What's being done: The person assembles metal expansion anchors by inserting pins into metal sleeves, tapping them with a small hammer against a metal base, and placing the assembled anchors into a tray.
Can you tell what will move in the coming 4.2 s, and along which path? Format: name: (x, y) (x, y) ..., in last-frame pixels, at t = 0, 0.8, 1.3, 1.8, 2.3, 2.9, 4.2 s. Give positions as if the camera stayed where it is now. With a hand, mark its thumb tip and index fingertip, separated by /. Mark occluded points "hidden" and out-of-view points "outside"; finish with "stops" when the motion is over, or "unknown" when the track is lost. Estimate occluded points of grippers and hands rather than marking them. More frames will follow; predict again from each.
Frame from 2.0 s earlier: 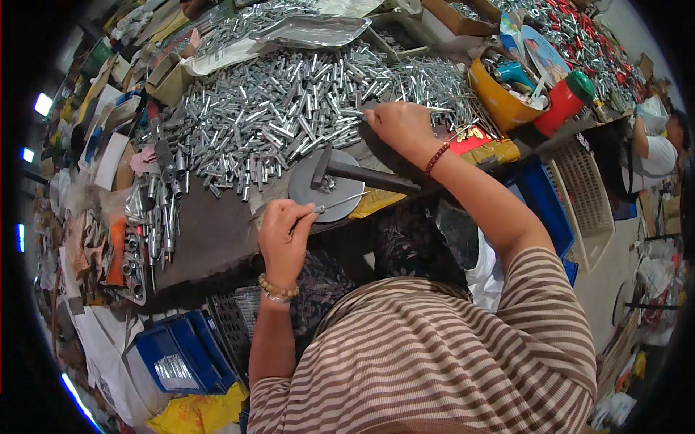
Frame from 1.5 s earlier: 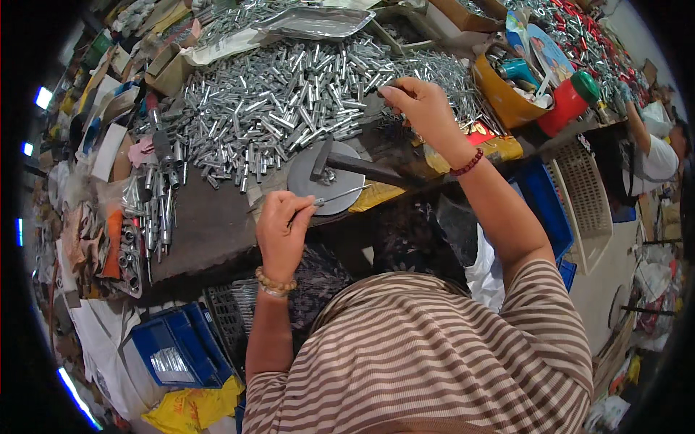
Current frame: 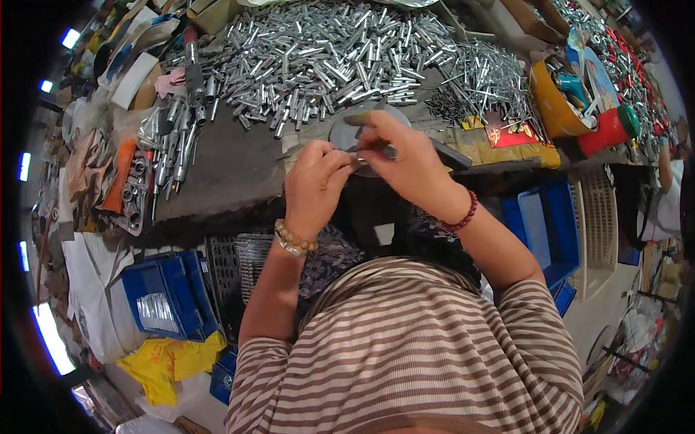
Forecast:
small dark-handled hammer: (445, 152) (445, 152) (401, 141) (405, 150) (394, 134) stops
thin metal rod: hidden hidden (390, 159) (383, 156) (381, 166) (382, 193) hidden
left hand: (343, 166)/(347, 158) (344, 167)/(346, 158) (349, 167)/(350, 159) (349, 168)/(351, 158) (349, 172)/(350, 161) (359, 183)/(336, 156) (255, 245)/(244, 248)
right hand: (366, 154)/(358, 126) (367, 167)/(359, 151) (428, 168)/(419, 150) (430, 181)/(418, 168) (409, 169)/(406, 161) (395, 210)/(401, 201) (392, 190)/(394, 171)

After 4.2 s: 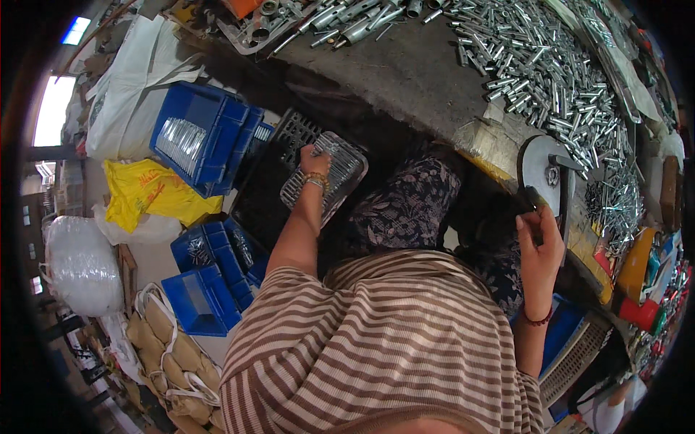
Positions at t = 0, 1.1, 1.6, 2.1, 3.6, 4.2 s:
silver metal sleeve: hidden (485, 80) (519, 145) (519, 172) (520, 179) hidden
thin metal rod: hidden hidden hidden (560, 206) (533, 191) hidden
left hand: (328, 151)/(313, 145) (477, 88)/(481, 73) (520, 150)/(524, 135) (515, 175)/(517, 168) (511, 175)/(517, 169) unknown
right hand: (521, 221)/(533, 207) (530, 233)/(542, 226) (600, 210)/(609, 197) (553, 207)/(556, 198) (544, 202)/(542, 200) (583, 222)/(588, 219)

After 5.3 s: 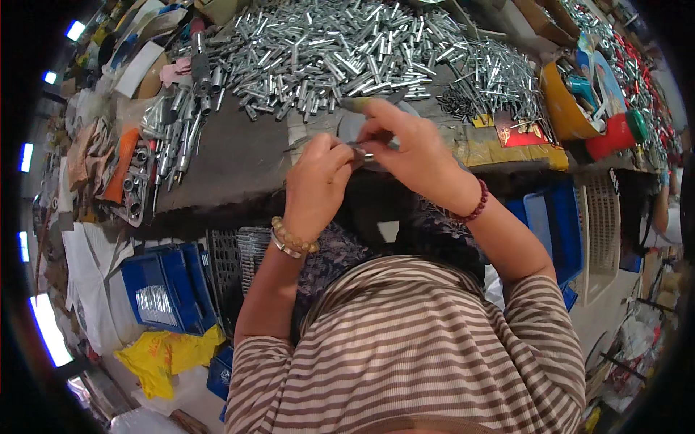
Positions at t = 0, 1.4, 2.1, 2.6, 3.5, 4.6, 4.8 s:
small dark-handled hammer: hidden (410, 145) (407, 132) (408, 126) stops
silver metal sleeve: (363, 155) (367, 156) (366, 157) (363, 157) (266, 254) hidden hidden
thin metal rod: hidden (393, 157) (395, 153) (387, 184) (286, 255) hidden hidden
left hand: (351, 163)/(351, 158) (354, 162)/(355, 154) (354, 162)/(357, 154) (350, 171)/(348, 150) (265, 249)/(252, 249) (221, 167)/(221, 166) (300, 120)/(291, 112)
right hand: (366, 145)/(358, 118) (443, 179)/(428, 161) (430, 161)/(419, 142) (398, 205)/(403, 191) (406, 165)/(403, 142) (397, 176)/(396, 160) (390, 182)/(391, 167)

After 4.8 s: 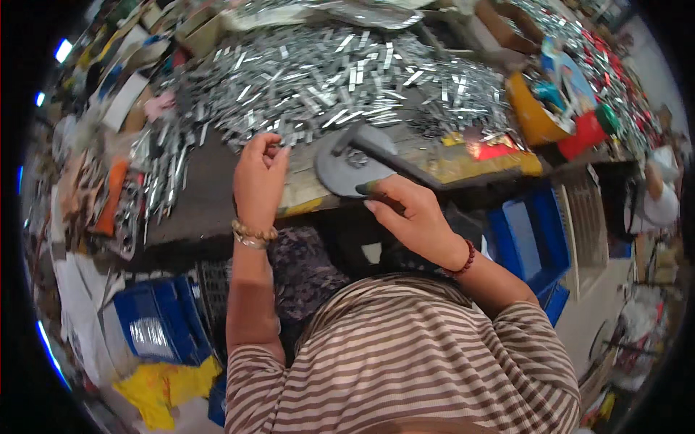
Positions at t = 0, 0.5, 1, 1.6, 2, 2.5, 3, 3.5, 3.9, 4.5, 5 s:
silver metal sleeve: hidden (313, 161) (339, 180) (345, 179) stops
thin metal rod: hidden hidden (390, 159) (371, 177) (370, 180) (366, 179) (376, 178) stops
left hand: (285, 150)/(276, 142) (320, 166)/(314, 156) (337, 186)/(336, 176) (338, 184)/(336, 172) (334, 185)/(336, 175) (337, 187)/(339, 178) stops
right hand: (372, 205)/(372, 192) (468, 117)/(465, 115) (398, 163)/(404, 153) (396, 182)/(397, 178) (400, 183)/(397, 181) (392, 178)/(388, 177) (452, 150)/(454, 142) (439, 140)/(444, 134) (411, 149)/(417, 142) (364, 184)/(363, 170) (395, 159)/(393, 139)

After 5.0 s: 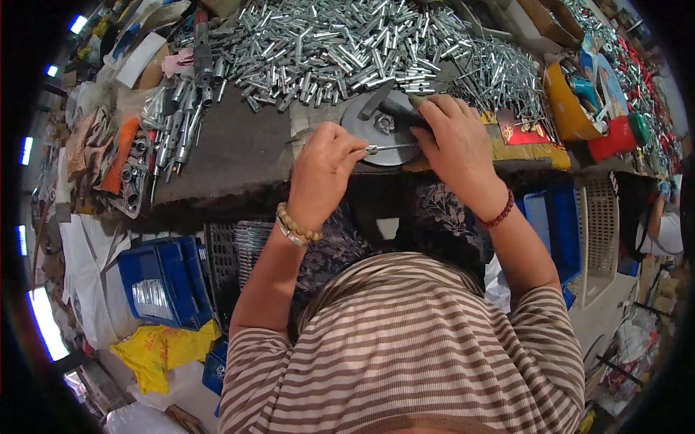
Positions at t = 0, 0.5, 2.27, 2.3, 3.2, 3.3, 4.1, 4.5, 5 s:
small dark-handled hammer: (406, 115) (412, 147) (421, 117) stops
thin metal rod: (397, 146) (420, 144) (386, 149) (391, 149) (402, 148) (402, 148) hidden hidden (403, 148)
right hand: (421, 130)/(420, 109) (437, 168)/(419, 153) (415, 149)/(413, 142) (421, 146)/(420, 138) (456, 118)/(457, 109) (456, 117)/(456, 108) (387, 145)/(374, 114) (377, 148)/(360, 128) (436, 140)/(429, 119)

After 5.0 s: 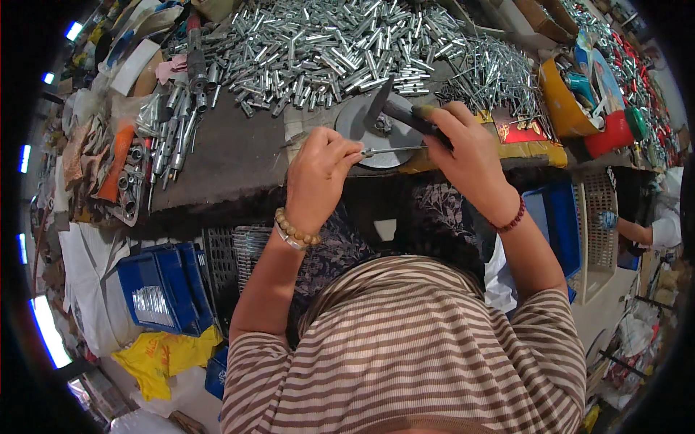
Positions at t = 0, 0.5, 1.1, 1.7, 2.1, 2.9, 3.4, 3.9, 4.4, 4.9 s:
small dark-handled hammer: (410, 117) (408, 141) (413, 127) stops
silver metal sleeve: (366, 152) (365, 151) (362, 152) (355, 161) (271, 199) (254, 250) hidden hidden hidden hidden
thin metal rod: (399, 149) (384, 148) (386, 171) (368, 196) (301, 227) hidden hidden hidden hidden hidden
silver metal sleeve: hidden hidden hidden hidden hidden hidden hidden hidden (313, 117) (352, 145)
left hand: (354, 156)/(356, 147) (347, 158)/(355, 148) (353, 155)/(358, 135) (349, 173)/(321, 147) (281, 212)/(257, 202) (256, 243)/(244, 245) (228, 268)/(221, 263) (286, 120)/(278, 105) (310, 113)/(306, 96) (350, 149)/(352, 138)
right hand: (431, 140)/(423, 119) (435, 168)/(420, 157) (405, 185)/(412, 173) (371, 219)/(370, 210) (405, 167)/(400, 152) (417, 149)/(410, 140) (401, 156)/(393, 151) (401, 168)/(393, 160) (500, 101)/(506, 88) (498, 99)/(503, 84)

